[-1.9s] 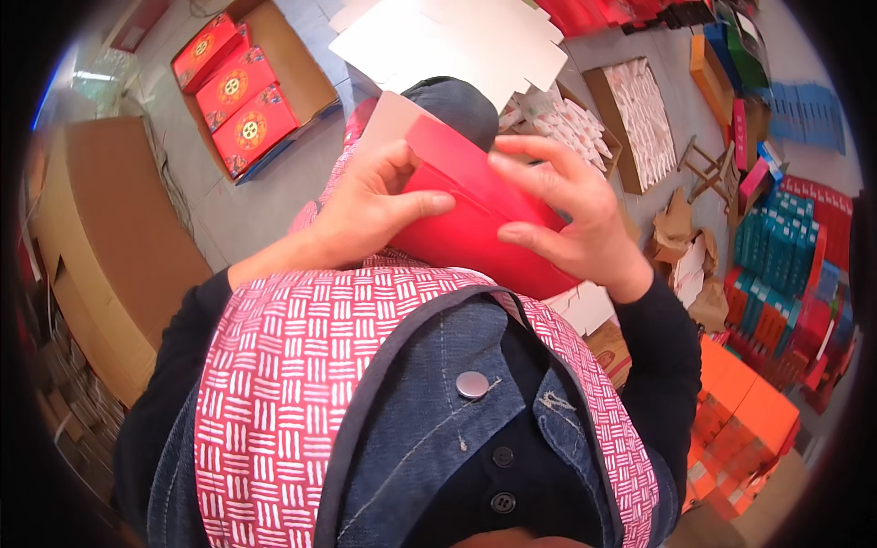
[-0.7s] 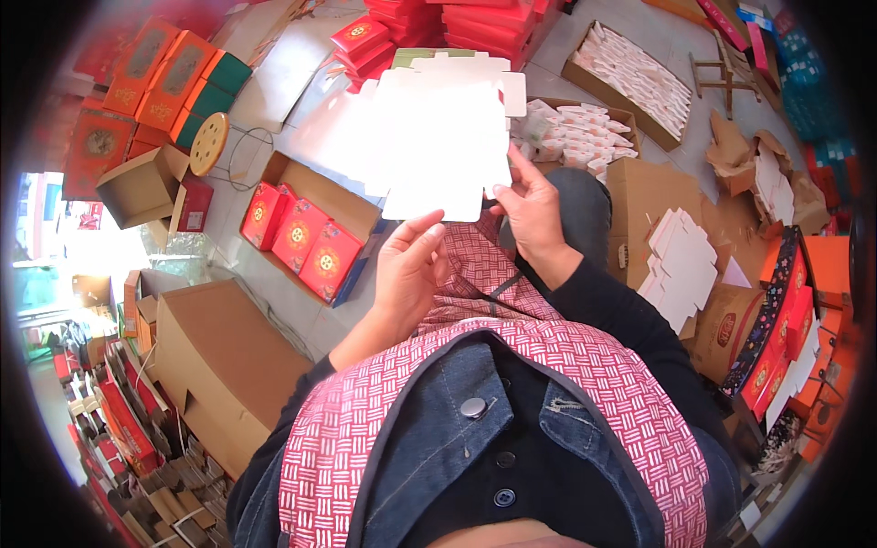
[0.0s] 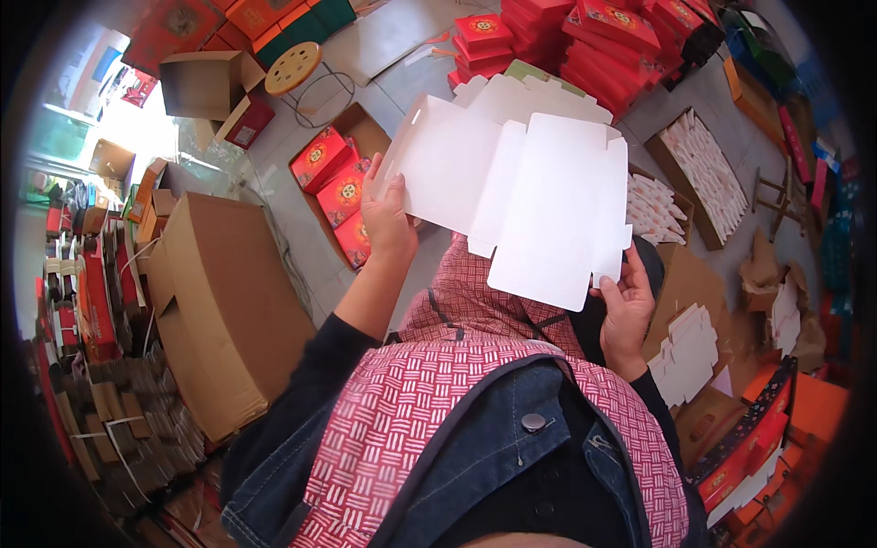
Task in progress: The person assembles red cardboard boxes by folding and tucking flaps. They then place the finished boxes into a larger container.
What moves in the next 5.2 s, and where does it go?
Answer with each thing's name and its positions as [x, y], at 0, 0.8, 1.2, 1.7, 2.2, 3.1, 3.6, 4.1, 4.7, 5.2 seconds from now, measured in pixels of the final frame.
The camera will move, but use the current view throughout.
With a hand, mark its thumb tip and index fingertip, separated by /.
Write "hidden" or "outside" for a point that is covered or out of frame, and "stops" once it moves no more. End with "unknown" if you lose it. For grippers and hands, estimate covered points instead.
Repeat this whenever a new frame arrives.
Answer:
red cardboard box with white inside: [523, 195] [519, 196] [521, 199] [531, 195] [533, 196] [533, 204] [531, 208] [543, 219] stops
left hand: [399, 174]/[383, 155] [392, 180]/[388, 159] [435, 196]/[417, 155] [492, 229]/[529, 185] [495, 235]/[534, 187] [510, 244]/[542, 198] [513, 252]/[546, 214] [528, 256]/[555, 221] [533, 265]/[565, 230] [528, 266]/[564, 231]
right hand: [605, 277]/[625, 241] [588, 234]/[583, 216] [597, 227]/[583, 215] [575, 200]/[579, 165] [566, 220]/[590, 176] [566, 237]/[581, 190] [566, 241]/[575, 200] [587, 233]/[577, 197] [582, 237]/[574, 205] [574, 253]/[563, 216]

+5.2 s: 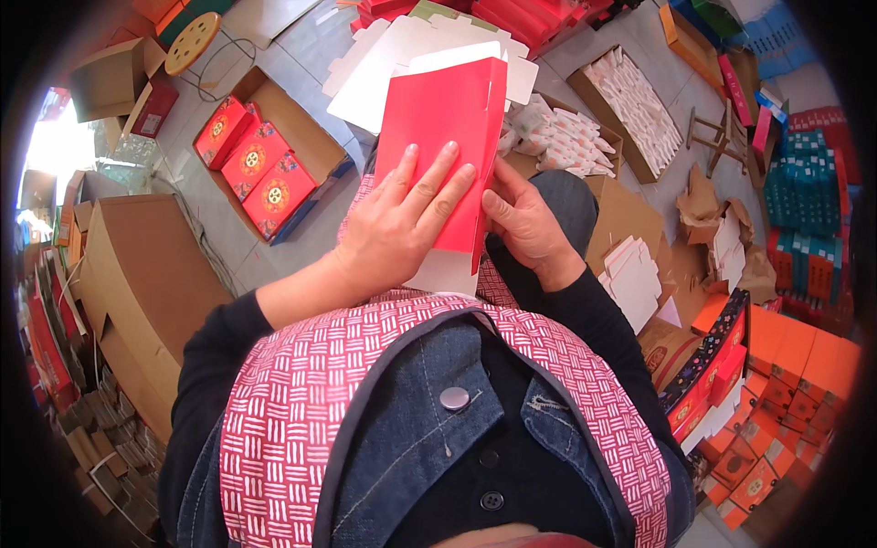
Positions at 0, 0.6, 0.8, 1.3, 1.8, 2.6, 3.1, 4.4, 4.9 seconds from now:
red cardboard box with white inside: [438, 162] [443, 166] [446, 148] [426, 162] [424, 168] [426, 172] [424, 172] [415, 155] [421, 158]
left hand: [431, 210]/[467, 166] [445, 221]/[483, 182] [453, 220]/[491, 154] [462, 56]/[433, 64] [459, 69]/[435, 79] [454, 78]/[445, 87] [462, 76]/[456, 87] [389, 109]/[351, 73] [394, 117]/[352, 71]
right hand: [483, 190]/[469, 151] [499, 158]/[487, 121] [488, 139]/[522, 81] [477, 117]/[494, 82] [480, 75]/[500, 50] [482, 105]/[478, 73] [464, 115]/[468, 78] [478, 188]/[488, 157] [484, 126]/[490, 105]

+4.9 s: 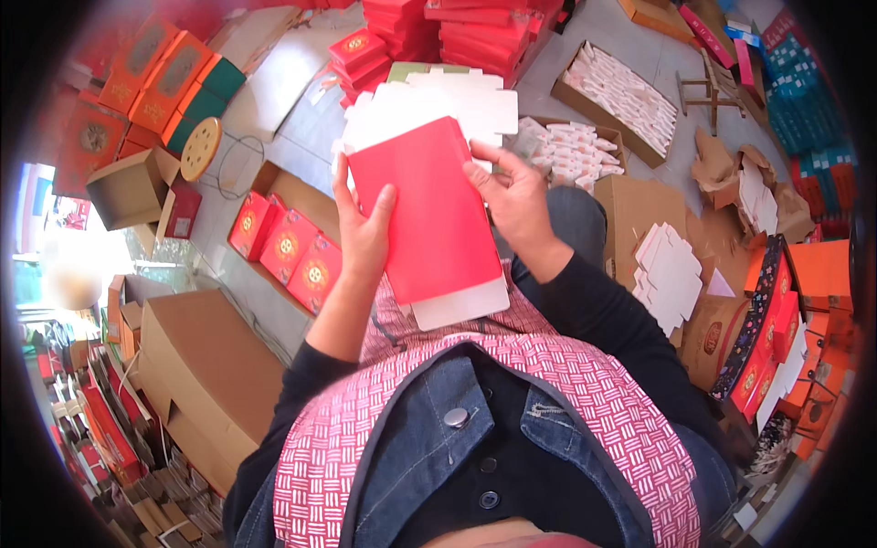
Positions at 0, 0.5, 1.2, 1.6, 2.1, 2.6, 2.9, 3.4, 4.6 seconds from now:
red cardboard box with white inside: [426, 215] [429, 212] [425, 223] [428, 225] [433, 218] [437, 223] [444, 226] [450, 225] [445, 231]
left hand: [392, 186]/[346, 154] [392, 184]/[345, 152] [431, 125]/[423, 136] [435, 124]/[429, 138] [378, 111]/[364, 97] [373, 160]/[383, 145] [385, 158]/[398, 146] [386, 159]/[399, 150] [378, 164]/[387, 149]
right hand: [471, 171]/[473, 150] [470, 166]/[472, 138] [458, 170]/[455, 142] [455, 173]/[453, 148] [451, 162]/[469, 116] [469, 156]/[466, 128] [477, 150]/[466, 134] [493, 145]/[485, 137] [486, 197]/[506, 142]

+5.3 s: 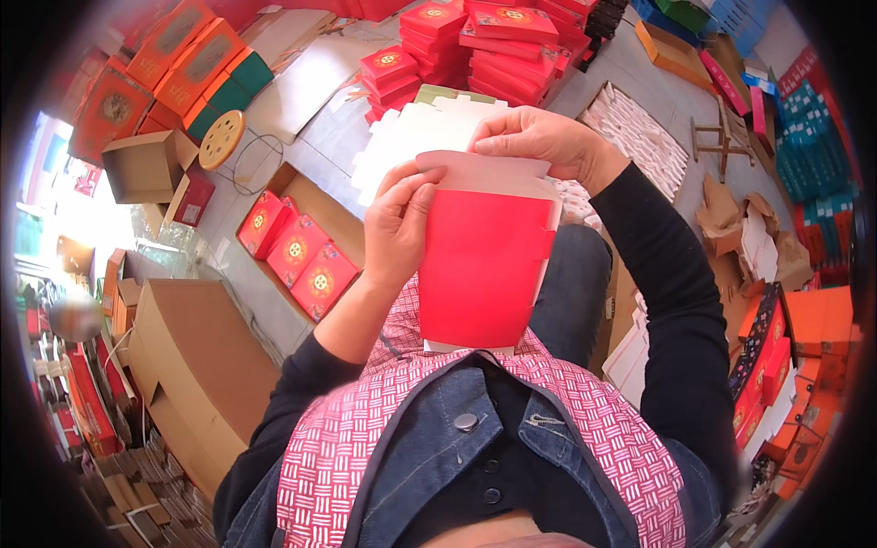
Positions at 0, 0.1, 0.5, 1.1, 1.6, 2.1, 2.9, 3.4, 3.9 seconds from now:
red cardboard box with white inside: [482, 260] [482, 260] [483, 261] [479, 263] [472, 263] [469, 257] [465, 263] stops
left hand: [431, 185]/[440, 174] [432, 187]/[439, 176] [437, 194]/[417, 162] [426, 201]/[413, 167] [419, 200]/[410, 171] [409, 194]/[405, 187] [448, 214]/[436, 188] [433, 202]/[428, 190] [421, 202]/[417, 193]
right hand: [481, 141]/[472, 156] [471, 161]/[457, 166] [470, 186]/[443, 173] [461, 180]/[426, 170] [460, 181]/[425, 173] [526, 103]/[499, 110] [509, 189]/[511, 176] [528, 169]/[509, 165] [527, 182]/[512, 170]

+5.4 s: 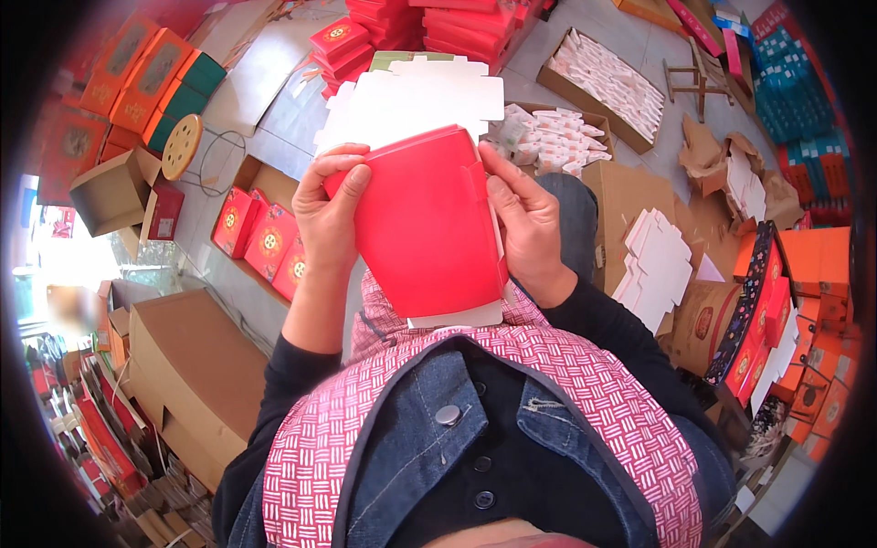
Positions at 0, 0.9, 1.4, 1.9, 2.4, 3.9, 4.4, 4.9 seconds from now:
red cardboard box with white inside: [422, 223] [415, 224] [416, 227] [380, 215] [380, 192] [358, 135] [396, 141] [467, 258]
left hand: [366, 170]/[360, 164] [357, 165]/[352, 159] [359, 166]/[354, 161] [372, 135]/[379, 127] [294, 161]/[313, 160] [256, 174]/[273, 169] [289, 186]/[309, 178] [394, 272]/[407, 247]
right hand: [491, 182]/[480, 149] [469, 184]/[466, 155] [456, 187]/[452, 161] [463, 176]/[438, 160] [552, 112]/[544, 118] outside [499, 80]/[541, 28] [524, 207]/[554, 155]

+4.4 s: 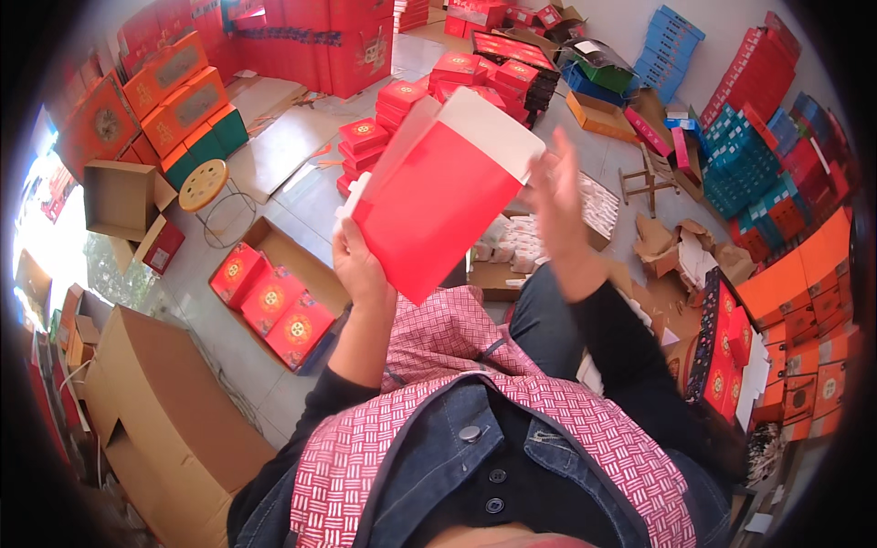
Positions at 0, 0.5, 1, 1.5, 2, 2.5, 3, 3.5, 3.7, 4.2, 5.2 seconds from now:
red cardboard box with white inside: [436, 203] [481, 297] [476, 286] [467, 282] [463, 280] [463, 284] [450, 289] [448, 288] [449, 288] [448, 287] [440, 290]
left hand: [345, 221]/[360, 220] [423, 304]/[433, 288] [433, 265]/[425, 236] [426, 264]/[418, 236] [432, 273]/[421, 240] [448, 310]/[421, 261] [433, 335]/[404, 288] [418, 334]/[400, 300] [419, 329]/[403, 300] [420, 329]/[404, 300] [411, 359]/[400, 341]
right hand: [528, 152]/[543, 130] [523, 257]/[541, 224] [525, 253]/[535, 222] [517, 248]/[522, 220] [509, 245]/[512, 219] [505, 245]/[507, 222] [488, 284]/[488, 264] [490, 287]/[489, 269] [493, 285]/[490, 269] [492, 284]/[489, 269] [487, 281]/[479, 271]

